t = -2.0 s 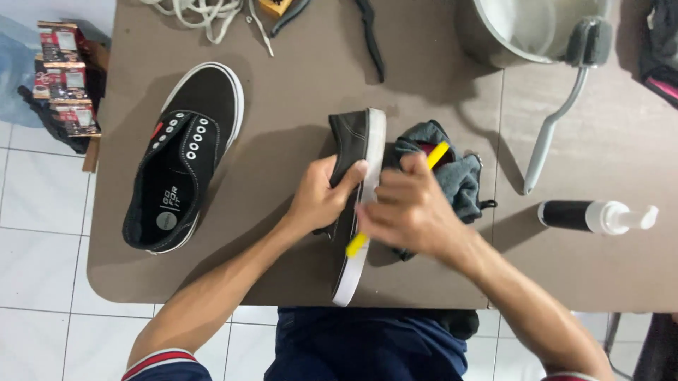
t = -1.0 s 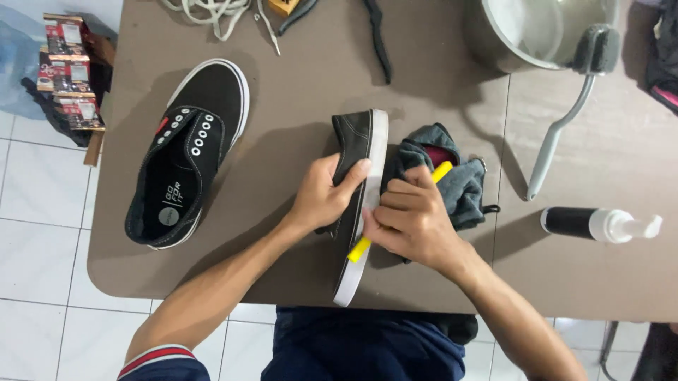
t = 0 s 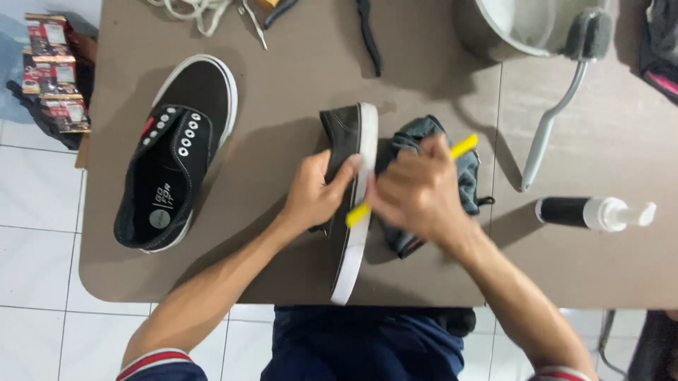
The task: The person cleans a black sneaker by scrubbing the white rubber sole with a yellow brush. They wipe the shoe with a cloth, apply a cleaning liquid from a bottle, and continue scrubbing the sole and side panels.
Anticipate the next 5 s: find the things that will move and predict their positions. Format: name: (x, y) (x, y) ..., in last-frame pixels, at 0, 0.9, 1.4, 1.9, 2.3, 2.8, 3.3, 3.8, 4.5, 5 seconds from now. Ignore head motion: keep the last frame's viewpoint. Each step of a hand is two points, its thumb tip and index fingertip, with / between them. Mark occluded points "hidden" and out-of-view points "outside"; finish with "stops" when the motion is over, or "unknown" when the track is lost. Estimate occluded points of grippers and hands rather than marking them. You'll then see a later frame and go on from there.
yellow brush: (412, 180) (405, 211) (413, 191) (422, 178) (400, 204) (409, 193) (419, 183) (420, 177) (403, 210) (409, 195)
right hand: (365, 177)/(396, 200) (365, 207)/(389, 230) (375, 184)/(401, 212) (380, 172)/(405, 195) (358, 211)/(383, 229) (364, 201)/(392, 221) (381, 177)/(406, 205) (382, 174)/(403, 196) (361, 211)/(385, 232) (365, 199)/(390, 217)

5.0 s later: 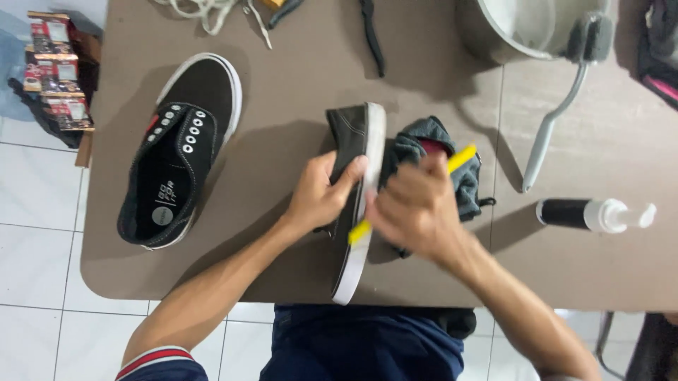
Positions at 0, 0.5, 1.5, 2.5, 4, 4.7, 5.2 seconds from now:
yellow brush: (412, 194) (426, 182) (410, 200) (420, 186) (411, 209) (427, 188) (410, 205)
right hand: (368, 197)/(392, 216) (386, 178)/(409, 202) (361, 208)/(388, 222) (380, 180)/(403, 204) (376, 211)/(396, 233) (388, 184)/(410, 208) (366, 211)/(391, 224)

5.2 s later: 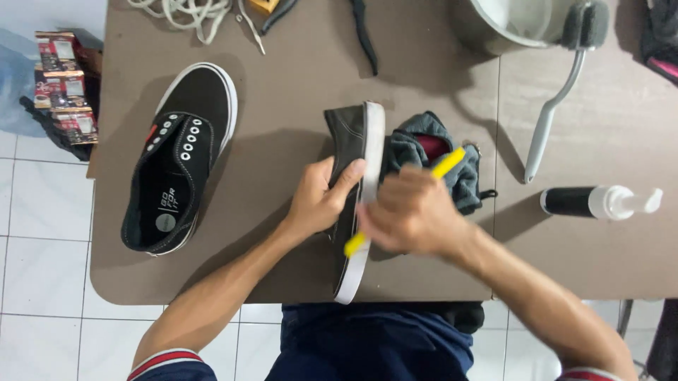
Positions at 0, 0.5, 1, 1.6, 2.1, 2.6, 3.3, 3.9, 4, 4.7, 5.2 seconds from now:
yellow brush: (405, 201) (424, 197) (426, 216) (406, 236) (414, 212) (424, 206) (410, 224) (410, 229) (416, 206) (410, 232) (416, 218)
left hand: (358, 159)/(342, 192) (358, 153)/(337, 187) (357, 151)/(333, 185) (360, 160)/(335, 182) (352, 151)/(332, 182) (352, 149)/(331, 183) (358, 152)/(336, 186) (359, 154)/(339, 188) (355, 153)/(336, 184) stops
right hand: (360, 209)/(388, 222) (374, 199)/(404, 215) (406, 220)/(378, 212) (403, 226)/(354, 232) (396, 228)/(371, 222) (407, 215)/(374, 208) (395, 231)/(361, 230) (400, 233)/(367, 236) (407, 206)/(370, 201) (395, 241)/(364, 240) (400, 222)/(374, 222)

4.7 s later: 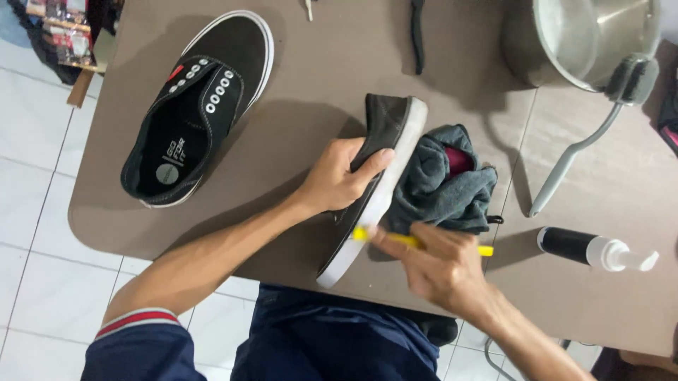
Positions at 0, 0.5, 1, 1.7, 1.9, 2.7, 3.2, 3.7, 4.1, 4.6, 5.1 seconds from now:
yellow brush: (424, 242) (432, 230) (444, 226) (419, 257) (464, 237) (484, 222) (496, 205) (407, 210) (441, 257) (391, 253) (399, 264)
grey and pink cloth: (445, 184) (445, 184) (445, 184) (445, 184) (445, 184) (445, 184) (445, 184) (429, 176) (422, 192) (428, 182) (421, 195)
left hand: (388, 147)/(356, 177) (388, 150)/(360, 175) (390, 153)/(359, 180) (399, 170)/(365, 186) (399, 170)/(364, 184) (391, 150)/(355, 180) (390, 155)/(357, 186) (385, 143)/(357, 171) (387, 152)/(352, 170) (392, 155)/(358, 172) (395, 163)/(356, 176)
right hand: (406, 248)/(374, 240) (414, 230)/(388, 224) (428, 221)/(395, 211) (421, 249)/(371, 248) (450, 227)/(441, 216) (469, 207)/(461, 198) (473, 193)/(487, 185) (384, 199)/(384, 202) (420, 260)/(416, 253) (387, 237)/(367, 227) (391, 257)/(375, 254)

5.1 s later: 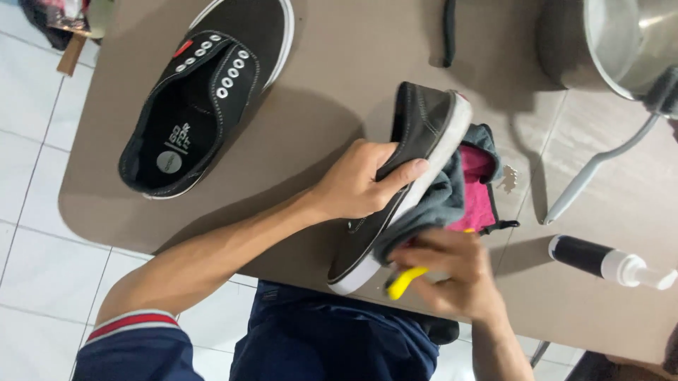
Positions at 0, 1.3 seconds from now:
yellow brush: (417, 272) (405, 281)
right hand: (409, 264)/(393, 260) (375, 258)/(381, 259)

